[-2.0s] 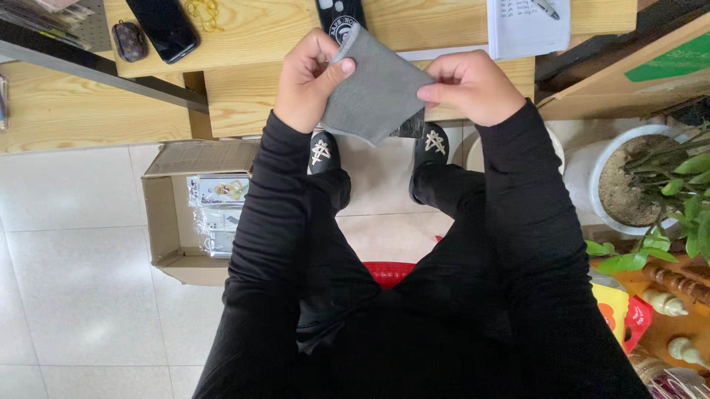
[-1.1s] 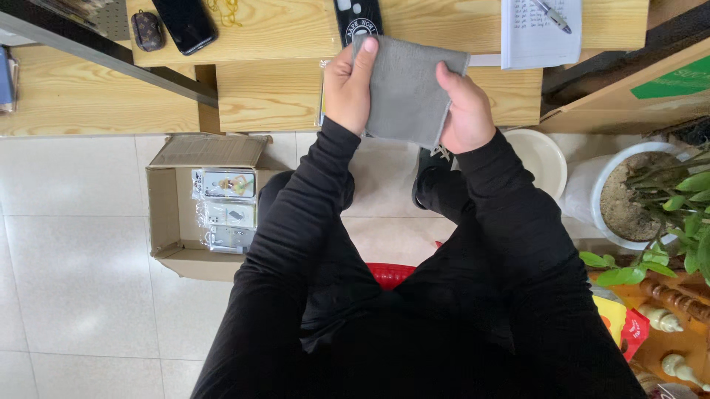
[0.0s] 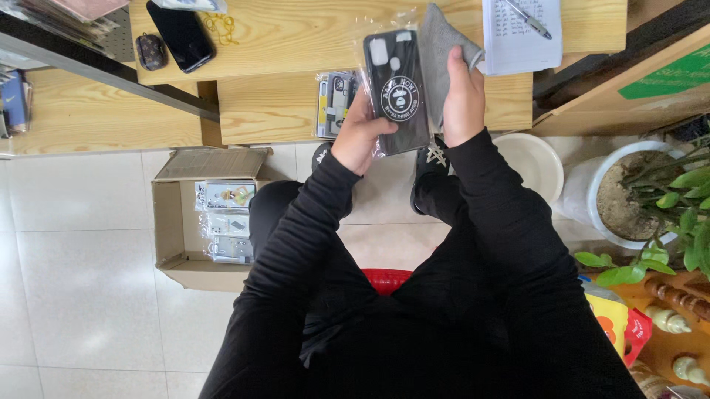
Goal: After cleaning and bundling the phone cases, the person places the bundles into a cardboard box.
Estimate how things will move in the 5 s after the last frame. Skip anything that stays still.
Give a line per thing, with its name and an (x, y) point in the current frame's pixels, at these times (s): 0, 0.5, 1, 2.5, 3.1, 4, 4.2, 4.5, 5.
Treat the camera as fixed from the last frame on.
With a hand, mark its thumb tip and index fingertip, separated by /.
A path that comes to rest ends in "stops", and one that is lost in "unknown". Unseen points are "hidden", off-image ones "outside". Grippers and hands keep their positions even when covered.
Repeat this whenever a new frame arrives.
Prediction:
gray cleaning cloth: (444, 61) (406, 52) (364, 95) (362, 111) (387, 120) (427, 86) (400, 118) (394, 120) (448, 76)
black logo phone case in clear sleeve: (396, 91) (400, 105) (354, 58) (342, 60) (307, 51) (357, 74) (337, 67) (326, 61) (363, 73)
left hand: (396, 131)/(393, 80) (402, 123)/(408, 83) (325, 81)/(352, 67) (319, 80)/(320, 43) (320, 80)/(293, 51) (382, 103)/(379, 110) (365, 97)/(367, 97) (356, 91)/(361, 94) (367, 99)/(345, 56)
right hand: (460, 53)/(457, 48) (384, 104)/(389, 49) (350, 154)/(336, 112) (345, 160)/(325, 128) (425, 91)/(391, 82) (444, 86)/(431, 51) (414, 110)/(405, 80) (408, 111)/(399, 81) (462, 88)/(457, 50)

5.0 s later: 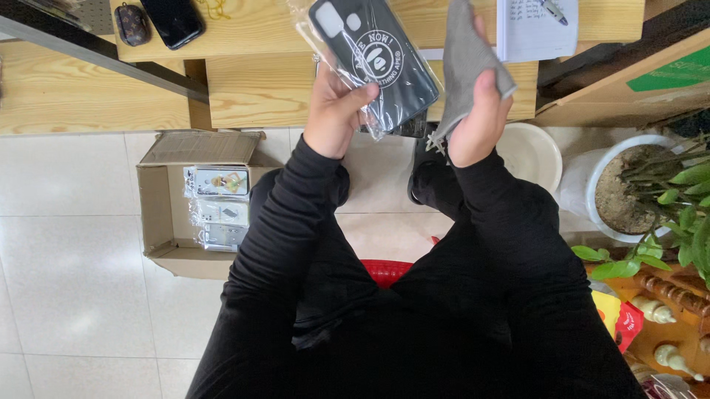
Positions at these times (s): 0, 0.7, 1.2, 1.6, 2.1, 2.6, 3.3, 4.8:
gray cleaning cloth: (468, 67) (468, 70) (395, 116) (452, 68) (464, 59) (410, 59) (383, 125) (396, 81)
black logo phone case in clear sleeve: (374, 60) (409, 97) (359, 55) (399, 84) (406, 82) (397, 87) (324, 41) (380, 105)
left hand: (378, 89)/(354, 40) (389, 128)/(389, 56) (345, 79)/(339, 31) (381, 109)/(382, 45) (397, 111)/(385, 53) (381, 108)/(397, 64) (316, 65)/(313, 19) (376, 87)/(376, 54)
right hand: (484, 81)/(478, 37) (474, 111)/(462, 55) (421, 149)/(382, 115) (461, 96)/(441, 49) (466, 92)/(458, 31) (387, 128)/(377, 70) (400, 125)/(394, 101) (397, 130)/(380, 92)

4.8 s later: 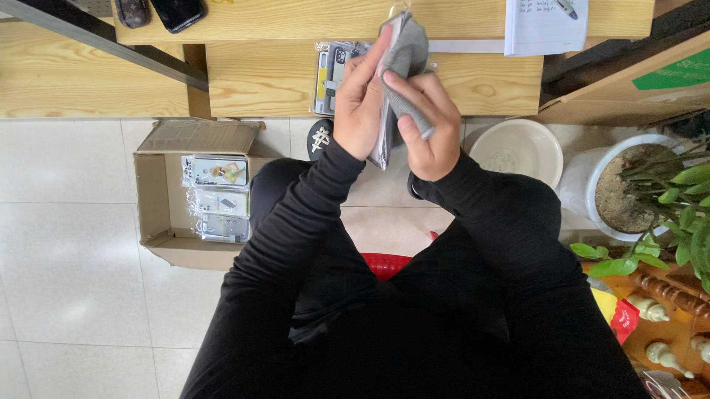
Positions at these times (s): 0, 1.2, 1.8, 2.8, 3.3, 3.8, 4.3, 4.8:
gray cleaning cloth: (407, 69) (448, 67) (433, 79) (366, 111) (399, 113) (376, 107) (412, 77) (435, 71)
black logo phone case in clear sleeve: (387, 94) (412, 110) (400, 102) (347, 61) (315, 62) (334, 56) (329, 56) (357, 50)
left hand: (384, 75)/(385, 41) (410, 88)/(409, 57) (396, 80)/(400, 51) (335, 44)/(335, 21) (293, 32)/(301, 21) (306, 41)/(282, 35) (310, 39)/(258, 28) (360, 51)/(345, 39)
right hand: (406, 120)/(390, 80) (469, 78)/(442, 31) (451, 94)/(429, 45) (383, 162)/(354, 128) (449, 111)/(427, 90) (374, 155)/(369, 109) (444, 80)/(435, 72) (418, 73)/(418, 45)

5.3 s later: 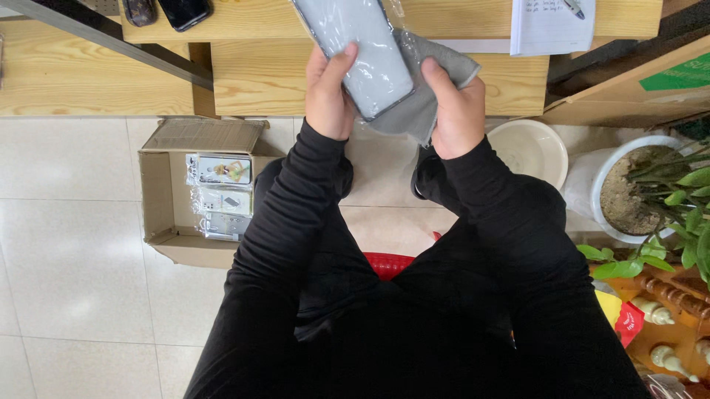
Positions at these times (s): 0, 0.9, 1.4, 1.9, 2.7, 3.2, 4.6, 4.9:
gray cleaning cloth: (430, 89) (403, 68) (453, 37) (400, 73) (462, 59) (391, 85) (397, 82) (451, 41)
black logo phone case in clear sleeve: (359, 49) (396, 67) (433, 115) (342, 45) (408, 79) (325, 37) (390, 50) (416, 104)
left hand: (351, 52)/(350, 30) (357, 63)/(406, 45) (441, 129)/(451, 84) (315, 33)/(332, 13) (397, 76)/(410, 56) (297, 31)/(316, 23) (354, 57)/(395, 45) (416, 95)/(430, 66)
right hand: (432, 65)/(431, 58) (380, 131)/(371, 82) (465, 60)/(465, 8) (406, 115)/(403, 69) (471, 59)/(470, 8) (397, 126)/(389, 79) (364, 138)/(362, 92) (427, 94)/(433, 35)

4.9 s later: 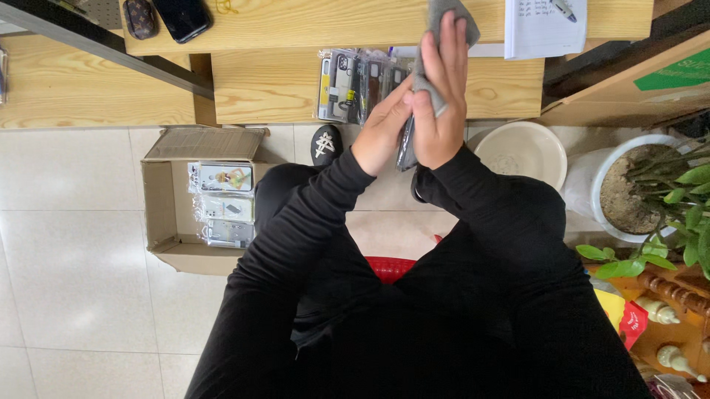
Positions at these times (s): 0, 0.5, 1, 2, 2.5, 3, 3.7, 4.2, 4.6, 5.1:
gray cleaning cloth: (444, 47) (446, 73) (388, 93) (367, 111) (436, 72) (401, 76) (402, 74) (455, 56) (422, 80) (444, 72)
black logo phone case in clear sleeve: (413, 109) (390, 91) (382, 97) (344, 53) (401, 102) (386, 95) (393, 93) (384, 88) (344, 53) (378, 52)
left hand: (412, 100)/(426, 71) (392, 81)/(398, 52) (377, 71)/(386, 71) (335, 59)/(324, 29) (403, 90)/(386, 50) (376, 80)/(395, 57) (347, 65)/(400, 52) (374, 73)/(380, 58) (335, 58)/(316, 33) (377, 73)/(365, 46)
right hand: (422, 98)/(427, 42) (462, 93)/(447, 46) (391, 138)/(374, 103) (374, 157)/(358, 117) (442, 89)/(430, 43) (406, 131)/(382, 87) (375, 129)/(367, 85) (483, 48)/(472, 23) (458, 66)/(438, 59) (473, 64)/(446, 49)

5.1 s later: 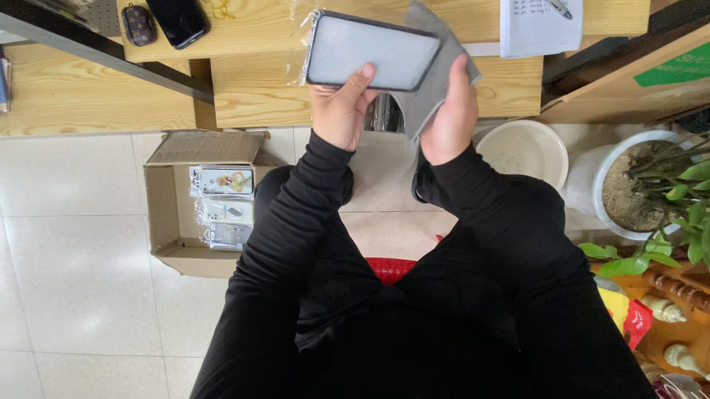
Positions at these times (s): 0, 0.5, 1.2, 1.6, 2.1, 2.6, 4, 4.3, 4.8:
gray cleaning cloth: (438, 72) (439, 72) (359, 108) (396, 69) (446, 62) (411, 72) (396, 70) (397, 85) (405, 67)
black logo phone case in clear sleeve: (372, 53) (377, 56) (331, 57) (384, 96) (394, 106) (390, 113) (385, 137) stops
left hand: (371, 74)/(359, 47) (378, 75)/(371, 57) (292, 41)/(336, 30) (354, 66)/(399, 55) (393, 111)/(400, 60) (400, 105)/(404, 94) (387, 122)/(398, 103) (396, 123)/(405, 113) (379, 134)/(385, 73)
right hand: (467, 64)/(441, 48) (461, 60)/(442, 52) (333, 166)/(324, 133) (372, 123)/(369, 76) (469, 61)/(459, 26) (396, 102)/(383, 72) (391, 111)/(375, 85) (377, 134)/(358, 105) (414, 103)/(399, 74)

